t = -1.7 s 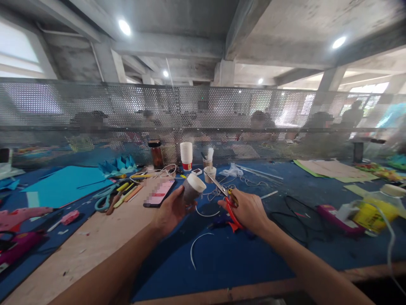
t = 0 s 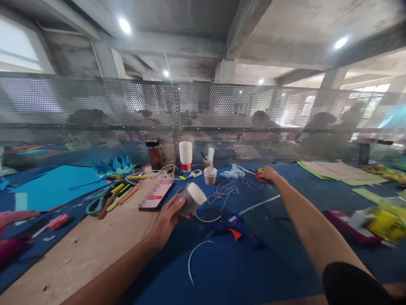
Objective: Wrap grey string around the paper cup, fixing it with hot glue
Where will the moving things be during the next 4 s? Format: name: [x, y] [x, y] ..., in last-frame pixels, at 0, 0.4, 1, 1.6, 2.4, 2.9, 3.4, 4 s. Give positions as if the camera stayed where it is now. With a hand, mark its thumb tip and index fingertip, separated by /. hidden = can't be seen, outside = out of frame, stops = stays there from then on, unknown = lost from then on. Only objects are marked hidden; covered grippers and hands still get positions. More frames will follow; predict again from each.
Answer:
paper cup wrapped in grey string: [192, 199] [189, 196] [185, 195] [182, 193] [186, 194] [188, 195] [192, 200] [189, 198]
curved white paper strip: [206, 220] [206, 220] [197, 219] [174, 250] [186, 247] [235, 143] hidden hidden
curved white paper strip: [192, 253] [192, 253] [192, 253] [192, 263] [211, 256] [248, 150] hidden hidden
left hand: [185, 199]/[192, 195] [183, 196]/[190, 194] [180, 194]/[185, 194] [177, 191]/[181, 190] [180, 194]/[185, 192] [182, 196]/[187, 193] [192, 205]/[191, 191] [193, 206]/[189, 191]
right hand: [257, 176]/[259, 172] [249, 171]/[250, 170] [209, 221]/[207, 221] [202, 253]/[193, 251] [221, 262]/[223, 254] [256, 157]/[256, 156] [202, 207]/[200, 192] [203, 203]/[202, 200]

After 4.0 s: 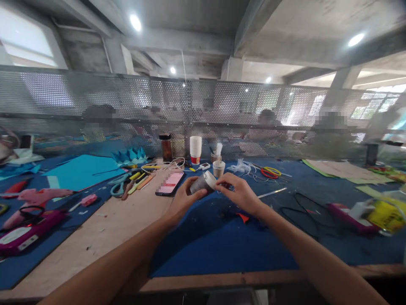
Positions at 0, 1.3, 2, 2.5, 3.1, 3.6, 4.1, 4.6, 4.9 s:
blue hot glue gun: [241, 213] [243, 181] [245, 172] [237, 178] [233, 191] stops
left hand: [206, 189]/[201, 178] [197, 183]/[196, 180] [205, 188]/[201, 183] [207, 185]/[203, 180] [209, 187]/[201, 179] [211, 190]/[202, 179] stops
right hand: [215, 187]/[214, 185] [243, 184]/[241, 190] [239, 180]/[241, 186] [230, 185]/[228, 185] [229, 198]/[235, 201] [229, 197]/[233, 198] [228, 197]/[233, 198] stops

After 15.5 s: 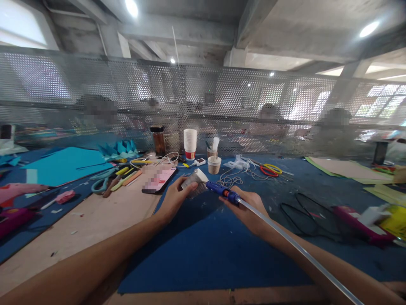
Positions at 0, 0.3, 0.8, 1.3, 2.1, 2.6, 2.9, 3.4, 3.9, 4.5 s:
paper cup wrapped in grey string: [195, 181] [195, 181] [195, 181] [195, 181] [188, 177] [196, 184] [205, 195] [203, 199] [203, 200] [196, 184]
blue hot glue gun: [224, 193] [224, 193] [224, 194] [224, 193] [226, 201] [226, 220] [230, 221] stops
left hand: [198, 182]/[195, 180] [197, 181]/[196, 180] [195, 181]/[195, 180] [195, 180]/[196, 180] [188, 177]/[186, 173] [197, 185]/[194, 175] [200, 194]/[202, 182] [204, 206]/[207, 187] [202, 206]/[207, 183] [200, 189]/[195, 174]
right hand: [222, 198]/[233, 203] [222, 198]/[233, 203] [223, 199]/[232, 203] [222, 199]/[232, 203] [226, 203]/[235, 211] [229, 208]/[238, 210] [219, 188]/[207, 172] [220, 186]/[218, 187] [217, 193]/[219, 192] [217, 189]/[214, 191]

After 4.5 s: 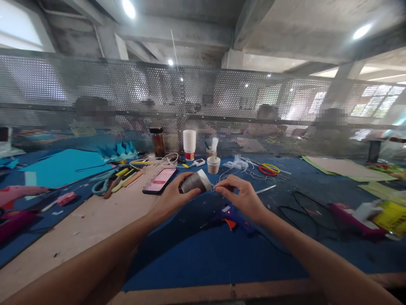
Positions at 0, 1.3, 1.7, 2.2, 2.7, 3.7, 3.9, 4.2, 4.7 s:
left hand: [200, 188]/[195, 174] [200, 187]/[195, 175] [201, 186]/[196, 176] [201, 187]/[198, 177] [201, 186]/[199, 177] [202, 186]/[205, 179] [202, 185]/[205, 180] [201, 184]/[207, 183] [202, 185]/[205, 183]
right hand: [217, 188]/[214, 190] [213, 195]/[213, 199] [213, 195]/[214, 199] [215, 194]/[215, 199] [214, 194]/[215, 200] [214, 192]/[215, 202] [214, 192]/[215, 202] [214, 192]/[216, 199] [216, 190]/[218, 188]

